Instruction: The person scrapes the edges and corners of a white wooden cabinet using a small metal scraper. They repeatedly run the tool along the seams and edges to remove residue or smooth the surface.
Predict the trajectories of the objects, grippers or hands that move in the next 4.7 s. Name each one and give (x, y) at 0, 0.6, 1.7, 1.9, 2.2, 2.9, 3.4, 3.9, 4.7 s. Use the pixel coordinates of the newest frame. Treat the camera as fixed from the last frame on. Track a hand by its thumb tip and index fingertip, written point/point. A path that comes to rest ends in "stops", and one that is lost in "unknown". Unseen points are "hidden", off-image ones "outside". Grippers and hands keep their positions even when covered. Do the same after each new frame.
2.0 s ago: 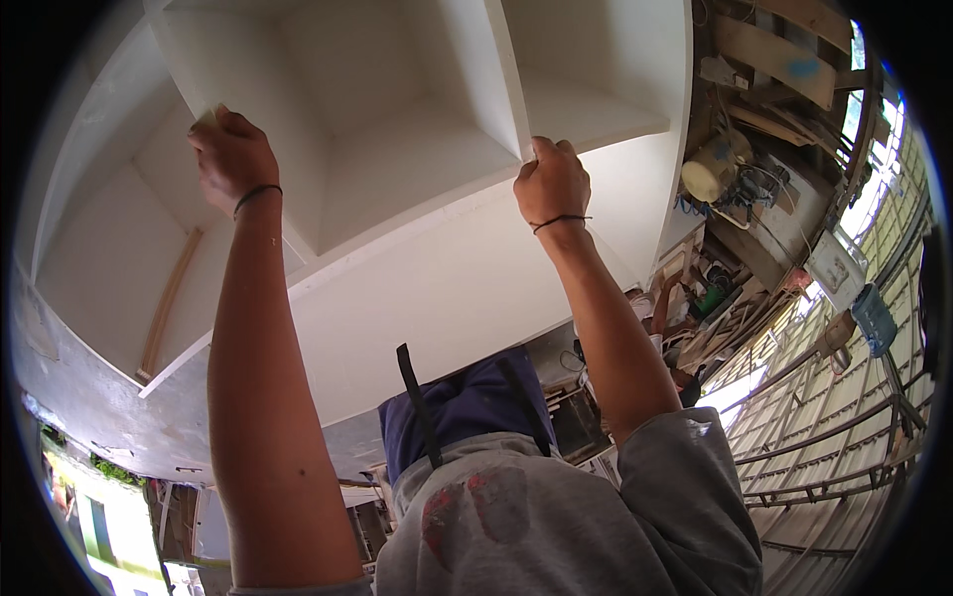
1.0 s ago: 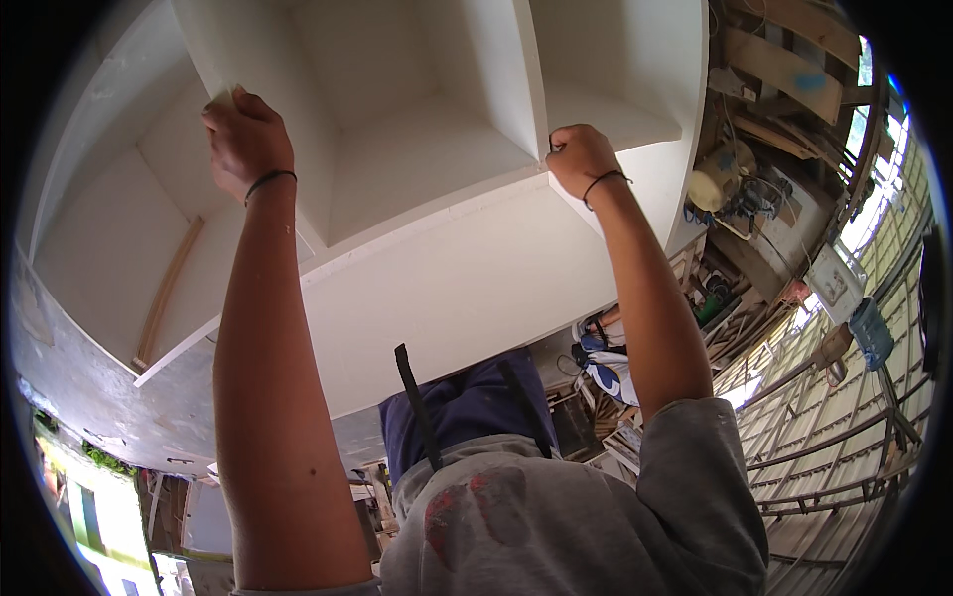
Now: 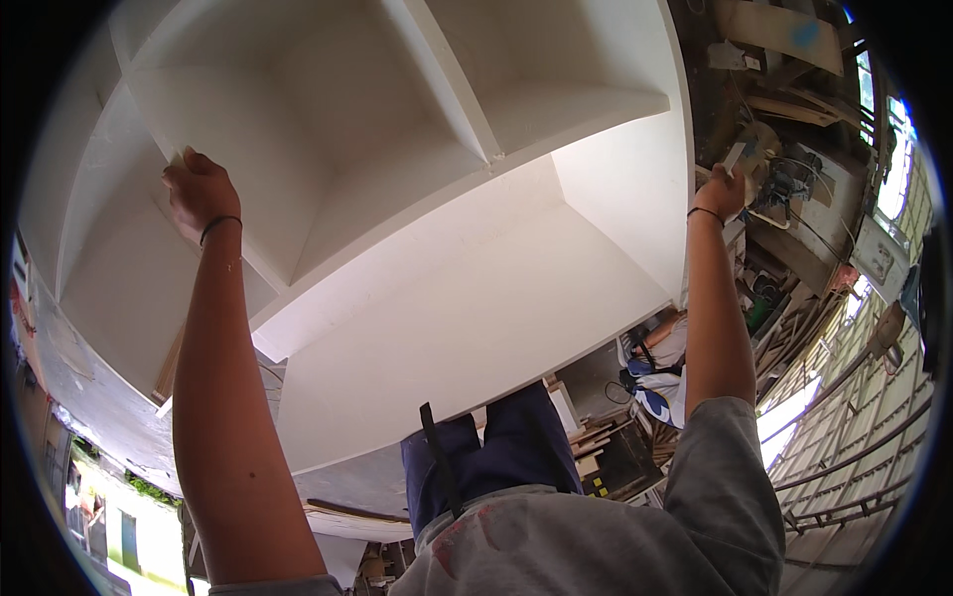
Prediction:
small flat metal scraper blade: (733, 156) (696, 143) hidden hidden (690, 143) (596, 198) (533, 216) (509, 203) (510, 172)
small pale yellow pad: (179, 159) hidden (464, 157) (447, 125) (420, 79) outside (365, 3) hidden hidden
left hand: (193, 148)/(182, 176) (311, 121)/(280, 86) (465, 154)/(458, 153) (460, 156)/(458, 151) outside outside outside/(356, 8) outside/(359, 2) outside
right hand: (718, 159)/(727, 159) (690, 154)/(690, 144) (684, 155)/(683, 148) (686, 155)/(685, 149) (689, 154)/(688, 148) (625, 183)/(572, 189) (526, 208)/(528, 218) (501, 189)/(509, 203) (520, 186)/(527, 185)

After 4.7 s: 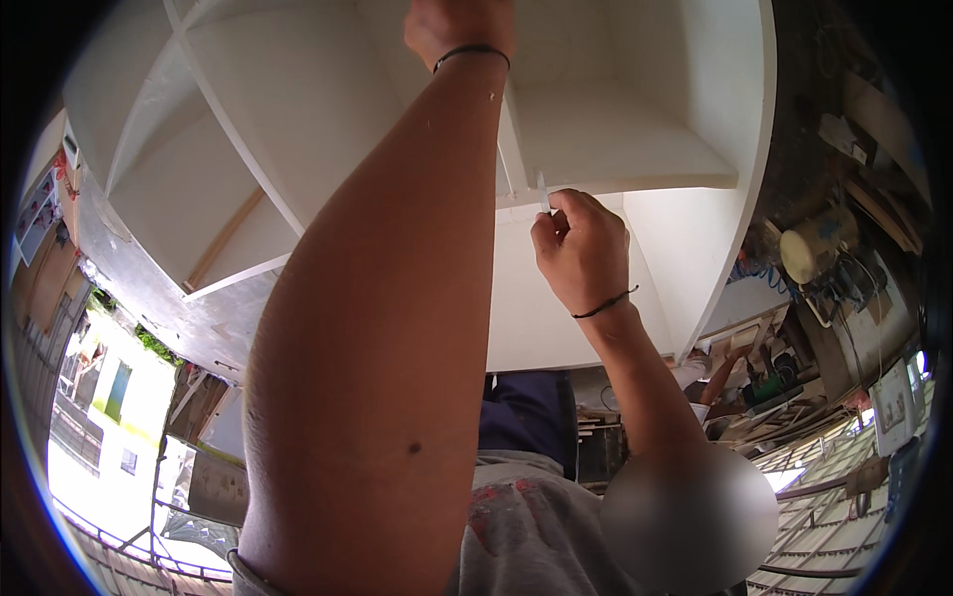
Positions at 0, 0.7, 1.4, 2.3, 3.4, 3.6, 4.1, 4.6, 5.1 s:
small flat metal scraper blade: (545, 201) (537, 193) (562, 162) (780, 188) (736, 157) (730, 160) (739, 161) (716, 153) (705, 147)
small pale yellow pad: hidden hidden hidden outside (258, 117) stops
left hand: outside outside outside outside (274, 107)/(259, 126) stops
right hand: (549, 218)/(557, 219) (545, 212)/(557, 225) (569, 194)/(576, 186) (778, 211)/(782, 193) (744, 178)/(740, 173) (731, 185)/(725, 174) (748, 189)/(744, 177) (722, 178)/(718, 158) (712, 170)/(708, 150)

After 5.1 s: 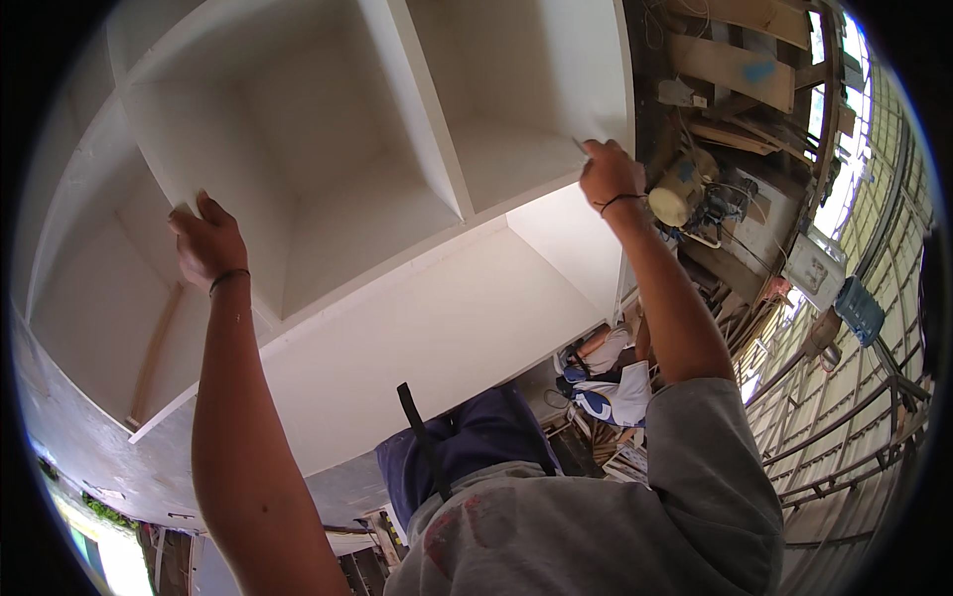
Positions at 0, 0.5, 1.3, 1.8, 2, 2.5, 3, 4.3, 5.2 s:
small flat metal scraper blade: (581, 148) (599, 152) (575, 158) (522, 180) (596, 154) (510, 186) (537, 163) (478, 197) (588, 176)
right hand: (591, 162)/(583, 149) (604, 166)/(596, 157) (587, 170)/(581, 165) (544, 189)/(536, 182) (602, 164)/(598, 157) (534, 194)/(527, 187) (546, 177)/(541, 173) (499, 202)/(493, 198) (589, 194)/(595, 182)

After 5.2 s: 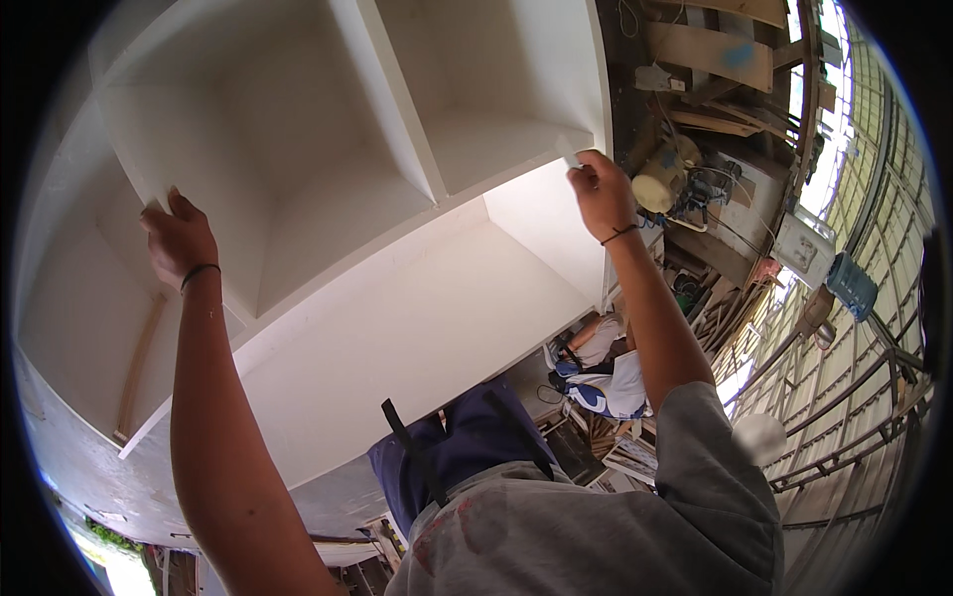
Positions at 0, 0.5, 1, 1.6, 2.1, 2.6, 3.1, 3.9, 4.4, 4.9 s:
small flat metal scraper blade: (569, 155) (628, 160) (623, 156) (602, 153) (605, 152) (611, 155) (593, 109) (566, 140) (591, 127) (599, 123)
left hand: (176, 188)/(160, 219) (158, 185)/(132, 203) (550, 142)/(540, 130) (570, 136)/(559, 118) (549, 139)/(523, 120) (199, 253)/(174, 294) (222, 268)/(202, 292) (236, 256)/(210, 291) stops
right hand: (571, 173)/(576, 162) (621, 166)/(624, 163) (620, 168)/(618, 164) (602, 164)/(596, 160) (606, 161)/(599, 159) (607, 165)/(608, 160) (608, 130)/(600, 118) (585, 152)/(572, 147) (606, 138)/(599, 131) (611, 141)/(604, 128)

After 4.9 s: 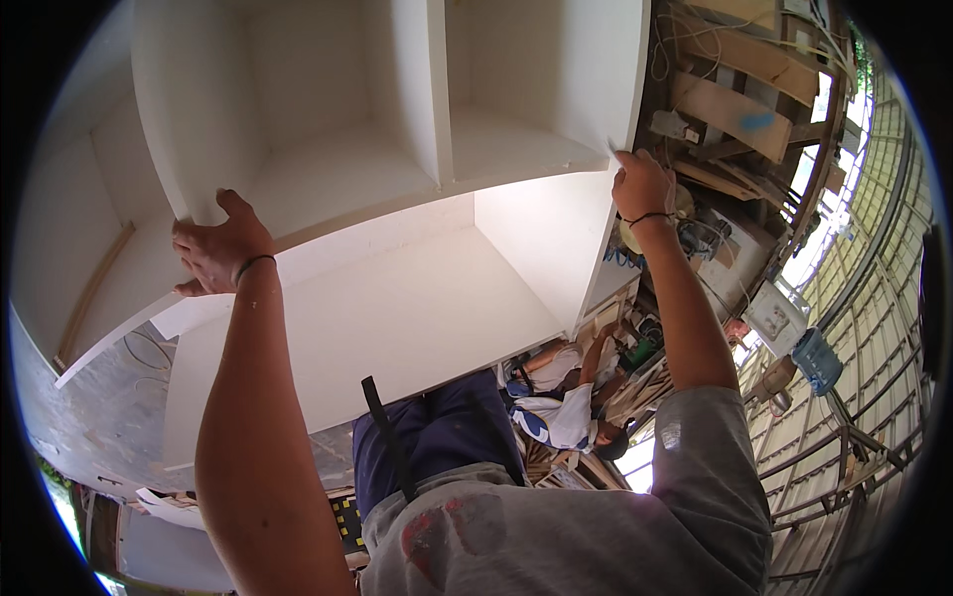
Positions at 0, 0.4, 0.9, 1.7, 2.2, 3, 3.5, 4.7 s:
small flat metal scraper blade: (614, 150) (583, 158) (607, 148) (616, 155) (617, 156) (615, 153) (598, 149) (619, 155)
right hand: (622, 170)/(617, 157) (585, 176)/(584, 161) (613, 166)/(611, 154) (628, 170)/(625, 158) (625, 177)/(624, 170) (627, 175)/(620, 163) (607, 178)/(599, 166) (632, 167)/(627, 160)

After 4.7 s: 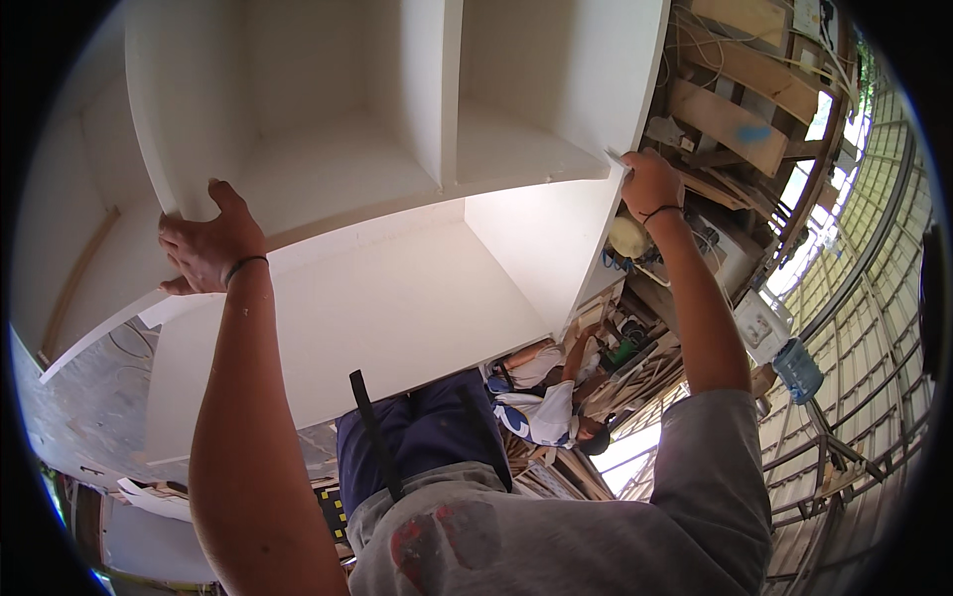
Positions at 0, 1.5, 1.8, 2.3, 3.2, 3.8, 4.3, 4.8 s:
small flat metal scraper blade: (618, 159) (573, 143) (554, 145) (573, 161) hidden hidden (626, 241) (602, 225)
left hand: (213, 181)/(168, 216) (202, 185)/(159, 222) (205, 183)/(160, 220) (206, 184)/(162, 219) (206, 180)/(162, 217) (208, 173)/(163, 212) (200, 159)/(150, 200) (168, 133)/(110, 167)
right hand: (630, 173)/(625, 164) (586, 161)/(578, 147) (560, 171)/(553, 157) (570, 179)/(561, 166) (574, 177)/(574, 162) (475, 189)/(477, 167) (610, 242)/(619, 237) (589, 232)/(595, 225)

